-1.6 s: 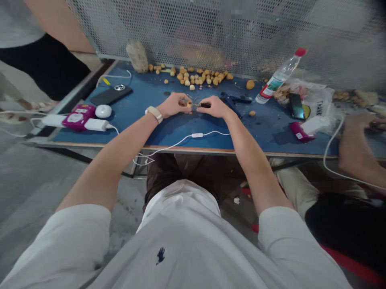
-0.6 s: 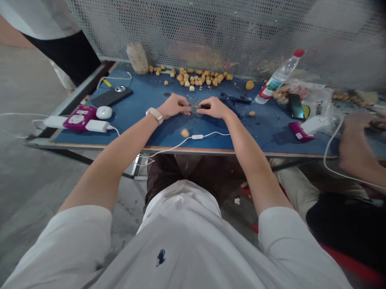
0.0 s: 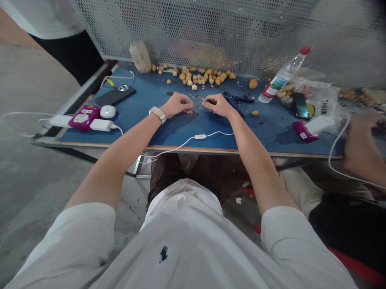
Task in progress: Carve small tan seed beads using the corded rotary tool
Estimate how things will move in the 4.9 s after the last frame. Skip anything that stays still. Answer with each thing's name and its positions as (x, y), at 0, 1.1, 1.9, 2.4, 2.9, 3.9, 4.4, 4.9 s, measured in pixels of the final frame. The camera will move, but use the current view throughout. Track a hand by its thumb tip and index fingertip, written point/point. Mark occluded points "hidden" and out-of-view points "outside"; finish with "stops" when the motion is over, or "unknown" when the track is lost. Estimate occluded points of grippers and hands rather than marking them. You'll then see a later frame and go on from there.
black smartphone: (115, 96) (115, 96) (115, 96) (115, 96) (125, 87) (130, 76) (169, 76) (170, 79)
black corded rotary tool: (211, 102) (212, 100) (213, 97) (210, 106) (208, 108) (206, 109) (215, 107) (215, 107)
left hand: (197, 107)/(191, 107) (202, 138)/(204, 136) (200, 130)/(200, 130) (194, 108)/(191, 109) (144, 92)/(122, 85) (134, 76)/(124, 70) (160, 68)/(173, 75) (160, 70)/(178, 74)
right hand: (198, 102)/(204, 108) (199, 101)/(206, 107) (199, 101)/(204, 101) (202, 111)/(203, 109) (201, 113)/(201, 112) (197, 111)/(197, 107) (171, 84)/(174, 102) (165, 97)/(172, 103)

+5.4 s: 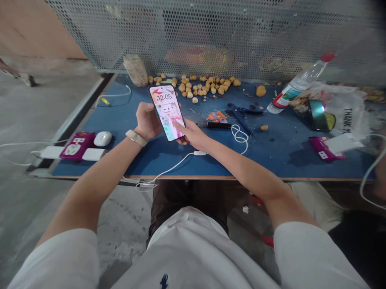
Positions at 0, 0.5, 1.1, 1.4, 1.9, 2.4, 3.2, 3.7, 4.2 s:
black smartphone: (168, 112) (170, 113) (163, 109) (144, 100) (136, 98) (135, 96) (129, 96) (127, 95) (115, 93)
left hand: (159, 104)/(180, 97) (160, 105)/(179, 94) (149, 89)/(171, 97) (134, 82)/(148, 91) (123, 79)/(142, 86) (119, 78)/(140, 83) (114, 75)/(137, 85) (113, 72)/(136, 85) (111, 58)/(132, 79)
right hand: (165, 121)/(172, 125) (166, 122)/(174, 126) (171, 106)/(171, 121) (177, 105)/(179, 114) (171, 109)/(176, 121) (168, 112)/(174, 125) stops

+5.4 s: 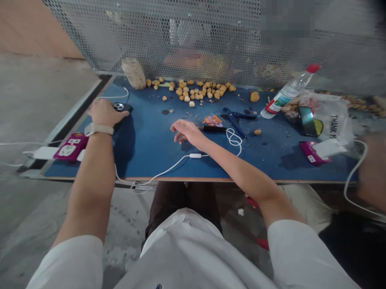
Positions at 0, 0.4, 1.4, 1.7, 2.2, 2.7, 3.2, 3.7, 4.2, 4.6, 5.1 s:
black corded rotary tool: (215, 129) (205, 127) stops
small metal disc bit: hidden hidden (195, 123) (197, 126) (194, 123) (194, 124) (183, 113) (165, 110) (164, 115) stops
right hand: (166, 121)/(172, 131) (196, 131)/(199, 127) (202, 127)/(199, 126) (200, 128)/(198, 128) (197, 125)/(196, 128) (195, 125)/(195, 130) (195, 127)/(195, 127) (194, 129)/(196, 132) stops

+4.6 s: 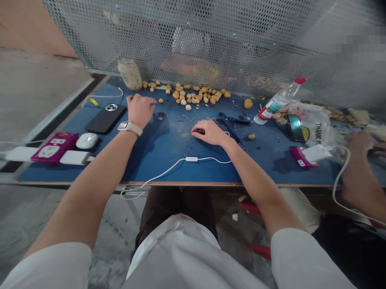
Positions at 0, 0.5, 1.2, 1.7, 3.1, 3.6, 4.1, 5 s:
left hand: (154, 104)/(156, 104) (157, 109)/(161, 108) (165, 119)/(170, 116) (176, 121)/(179, 122) (184, 123)/(187, 127) (173, 120)/(177, 112) (158, 116)/(161, 117) (170, 119)/(173, 121)

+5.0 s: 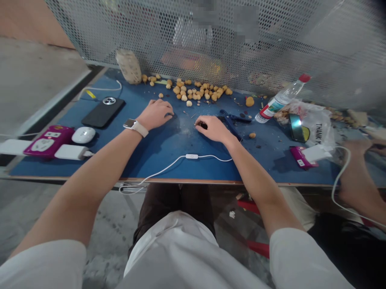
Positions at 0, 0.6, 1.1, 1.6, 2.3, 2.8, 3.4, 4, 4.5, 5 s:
thin metal carving bit: hidden hidden (188, 120) (193, 123) (193, 123) (192, 125) (194, 126) hidden hidden hidden
left hand: (170, 115)/(173, 117) (171, 116)/(172, 120) (183, 119)/(184, 122) (189, 121)/(191, 125) (188, 121)/(191, 125) (188, 123)/(191, 127) (190, 124)/(192, 127) (189, 125)/(191, 128) (189, 129)/(191, 133) (190, 131)/(191, 135)
right hand: (196, 127)/(194, 128) (196, 126)/(194, 128) (196, 126)/(193, 127) (192, 124)/(189, 128) (192, 124)/(191, 127) (192, 127)/(192, 130) (193, 131)/(194, 129) (205, 107)/(208, 107) (216, 98)/(215, 94) (211, 97)/(210, 92)

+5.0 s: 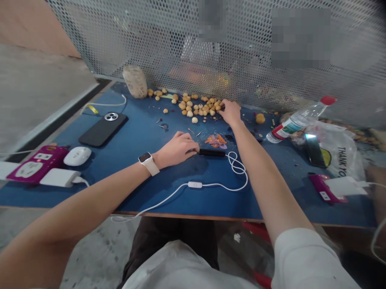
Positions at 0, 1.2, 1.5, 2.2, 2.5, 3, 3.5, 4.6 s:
right hand: (218, 111)/(218, 107) (212, 114)/(211, 108) (212, 113)/(211, 108) (212, 111)/(212, 104) (211, 110)/(214, 107) (213, 106)/(214, 104) (214, 104)/(215, 103) (204, 114)/(206, 105)

